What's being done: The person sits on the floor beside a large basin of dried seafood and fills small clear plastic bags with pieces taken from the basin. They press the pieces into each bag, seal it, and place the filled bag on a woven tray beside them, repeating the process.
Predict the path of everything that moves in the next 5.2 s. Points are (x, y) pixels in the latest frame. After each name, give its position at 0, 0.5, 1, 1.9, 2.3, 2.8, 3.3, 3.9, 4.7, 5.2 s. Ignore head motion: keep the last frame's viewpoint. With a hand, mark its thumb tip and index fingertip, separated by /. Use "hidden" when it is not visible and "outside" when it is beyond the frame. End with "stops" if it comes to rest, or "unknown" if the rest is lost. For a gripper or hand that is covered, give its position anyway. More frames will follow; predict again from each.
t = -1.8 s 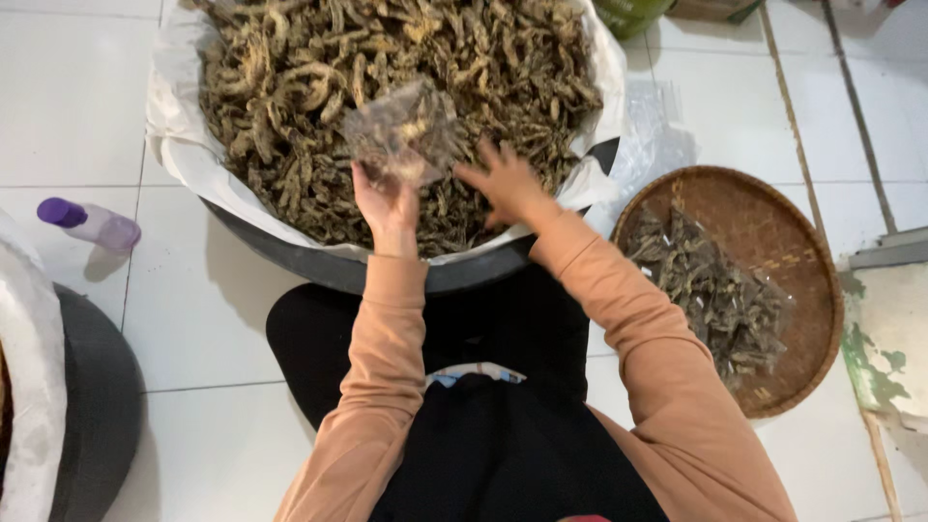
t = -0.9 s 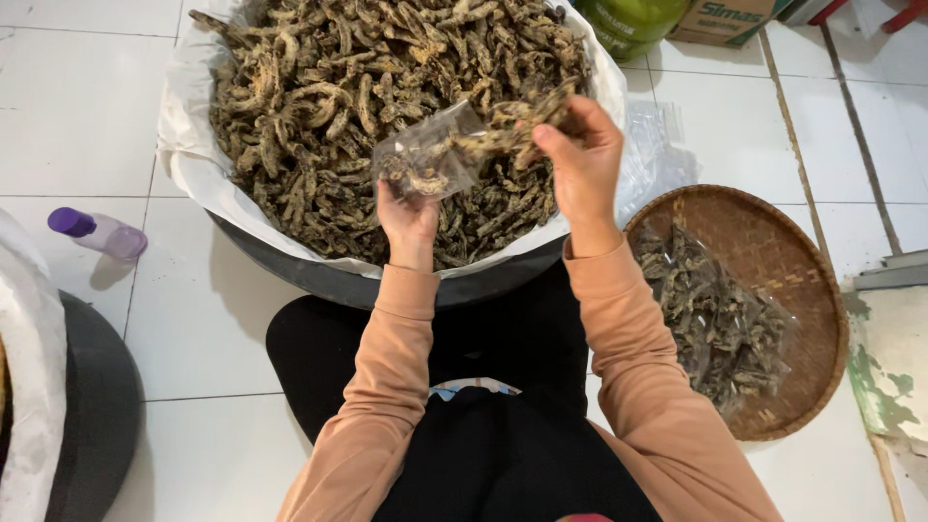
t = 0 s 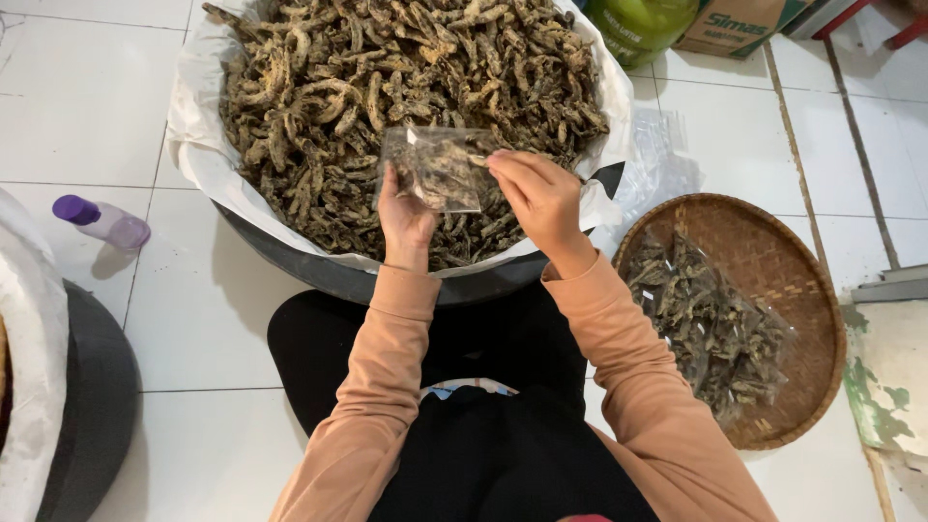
clear plastic bag: (439, 168) (429, 168) (423, 168) (490, 138) (748, 225) (785, 374) (783, 371) (765, 359) stops
stack of empty clear plastic bags: (657, 167) (657, 167) (657, 167) (657, 167) (657, 167) (657, 167) (642, 160) (706, 124) (325, 41) (335, 55)
left hand: (387, 165)/(407, 148) (392, 169)/(417, 151) (378, 160)/(397, 144) (492, 141)/(510, 136) (686, 250)/(666, 238) (601, 215)/(579, 185) (590, 212)/(569, 187) (594, 170)/(585, 155) (247, 62)/(244, 60) (375, 51)/(374, 71)
right hand: (494, 169)/(490, 159) (464, 170)/(464, 155) (529, 190)/(521, 153) (533, 195)/(529, 155) (723, 258)/(762, 235) (809, 368)/(818, 362) (816, 404)/(827, 401) (767, 268)/(776, 261) (478, 261)/(464, 227) (462, 241)/(453, 218)

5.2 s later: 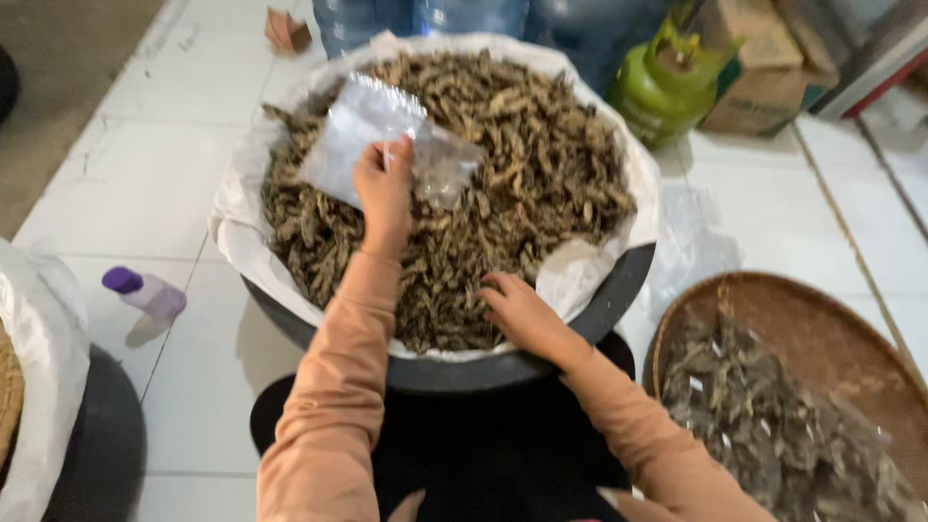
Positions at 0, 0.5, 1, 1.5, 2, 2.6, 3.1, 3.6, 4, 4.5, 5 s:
clear plastic bag: (439, 167) (431, 130) (495, 122) (452, 175) (443, 173) (472, 190) (465, 179) (457, 183) (446, 175) stops
handful of dried seafood: hidden hidden hidden hidden hidden (592, 203) (580, 143) (519, 148) (488, 147) (458, 152) hidden
left hand: (403, 138)/(402, 156) (445, 140)/(417, 141) (488, 207)/(488, 140) (455, 162)/(427, 132) (352, 165)/(366, 162) (411, 176)/(426, 177) (395, 185)/(414, 193) (409, 188)/(428, 182) (391, 193)/(417, 181) (388, 189)/(425, 166) (388, 171)/(405, 164)
right hand: (485, 317)/(474, 293) (461, 172)/(451, 138) (483, 153)/(488, 108) (441, 204)/(443, 145) (566, 189)/(596, 162) (583, 219)/(589, 190) (586, 173)/(577, 139) (521, 168)/(503, 144) (495, 156)/(488, 130) (471, 147)/(466, 134) (465, 191)/(453, 173)

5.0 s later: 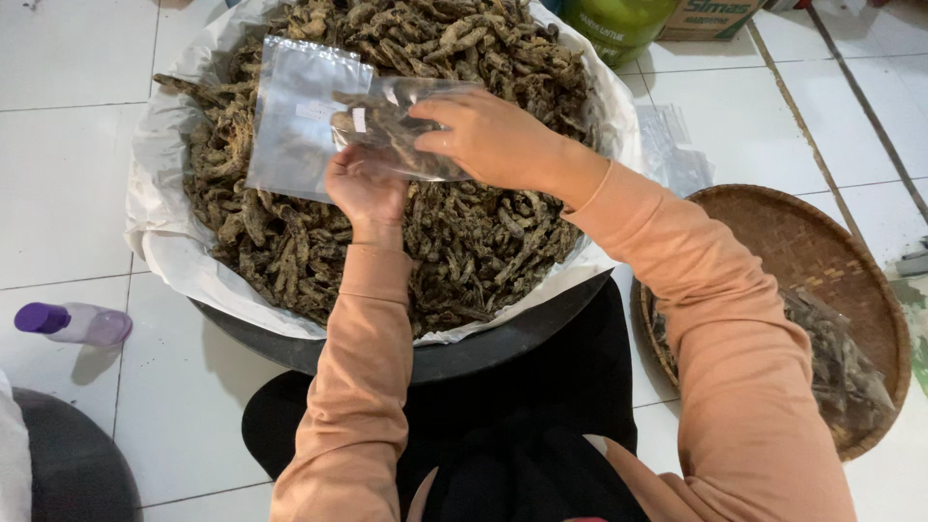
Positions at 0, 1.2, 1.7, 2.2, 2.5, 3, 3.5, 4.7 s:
clear plastic bag: (406, 130) (399, 131) (404, 132) (410, 131) (416, 137) (427, 133) (411, 138) (408, 134)
handful of dried seafood: hidden hidden (502, 169) (477, 134) (426, 138) hidden hidden hidden
left hand: (335, 139)/(353, 127) (333, 126)/(345, 117) (339, 137)/(359, 117) (344, 142)/(359, 120) (356, 146)/(379, 126) (364, 126)/(387, 112) (372, 130)/(394, 115) (359, 147)/(380, 121)
right hand: (434, 155)/(417, 135) (508, 130)/(511, 94) (493, 197)/(498, 143) (478, 153)/(492, 118) (431, 170)/(432, 118) (455, 160)/(441, 127) (463, 161)/(422, 148) (434, 128)/(459, 111)

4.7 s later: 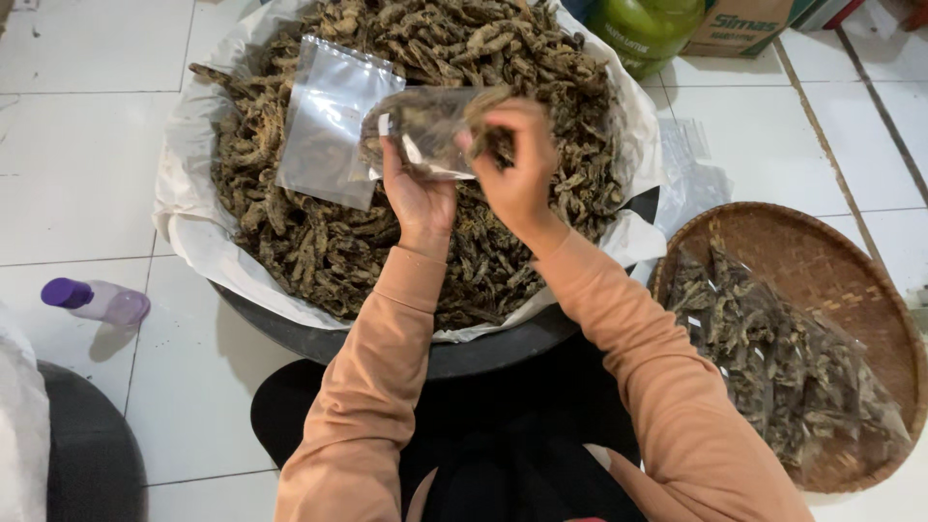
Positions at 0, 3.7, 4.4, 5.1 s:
clear plastic bag: hidden hidden (334, 147) (314, 68)
stack of empty clear plastic bags: (336, 122) (336, 122) (344, 109) (339, 143)
right hand: (458, 128)/(485, 113) (554, 156)/(586, 107) (454, 146)/(455, 115) (458, 137)/(456, 107)

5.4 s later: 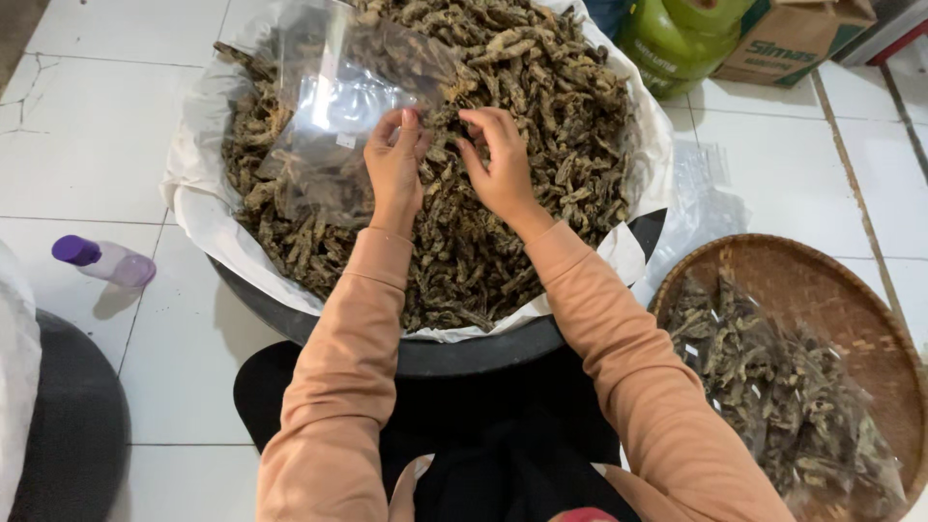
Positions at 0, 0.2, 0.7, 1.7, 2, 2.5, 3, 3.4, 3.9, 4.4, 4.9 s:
clear plastic bag: (370, 65) (382, 69) (419, 69) (403, 112) (399, 115) (442, 101) (452, 155) (461, 143) (483, 152) (467, 140) (450, 131)
handful of dried seafood: hidden hidden hidden hidden hidden hidden hidden hidden (580, 198) (604, 196) (570, 90)
left hand: (406, 109)/(412, 108) (412, 118)/(407, 114) (412, 119)/(409, 107) (394, 112)/(397, 123) (401, 114)/(394, 119) (431, 123)/(430, 92) (429, 140)/(426, 95) (360, 135)/(382, 139) (394, 155)/(423, 171) (378, 153)/(407, 168) (362, 153)/(391, 163)
right hand: (460, 138)/(460, 114) (457, 142)/(455, 119) (445, 161)/(431, 139) (459, 148)/(437, 129) (450, 158)/(428, 134) (439, 160)/(432, 114) (436, 190)/(445, 122) (581, 160)/(616, 142) (565, 217)/(596, 175) (601, 194)/(607, 167) (598, 84)/(600, 43)

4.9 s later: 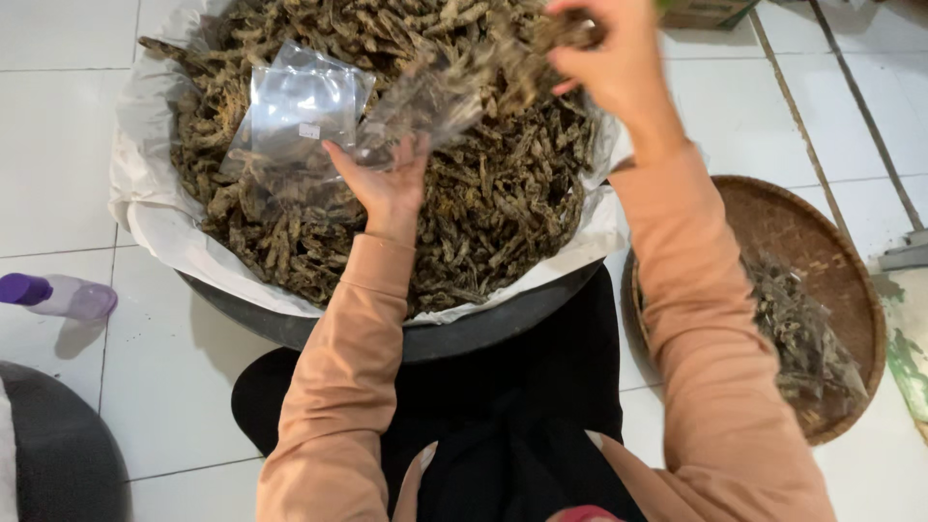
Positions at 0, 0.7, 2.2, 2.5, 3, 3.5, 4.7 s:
handful of dried seafood: (536, 51) (502, 96) hidden hidden hidden hidden hidden
left hand: (326, 142)/(355, 149) (312, 145)/(339, 143) (308, 143)/(335, 144) (309, 143)/(336, 139) (309, 142)/(336, 135) (312, 143)/(335, 133) (318, 144)/(337, 147)
right hand: (564, 42)/outside (519, 99)/(517, 72) (499, 148)/(494, 145) (512, 140)/(517, 133) (525, 155)/(509, 144) (493, 140)/(501, 123) (479, 155)/(479, 137)

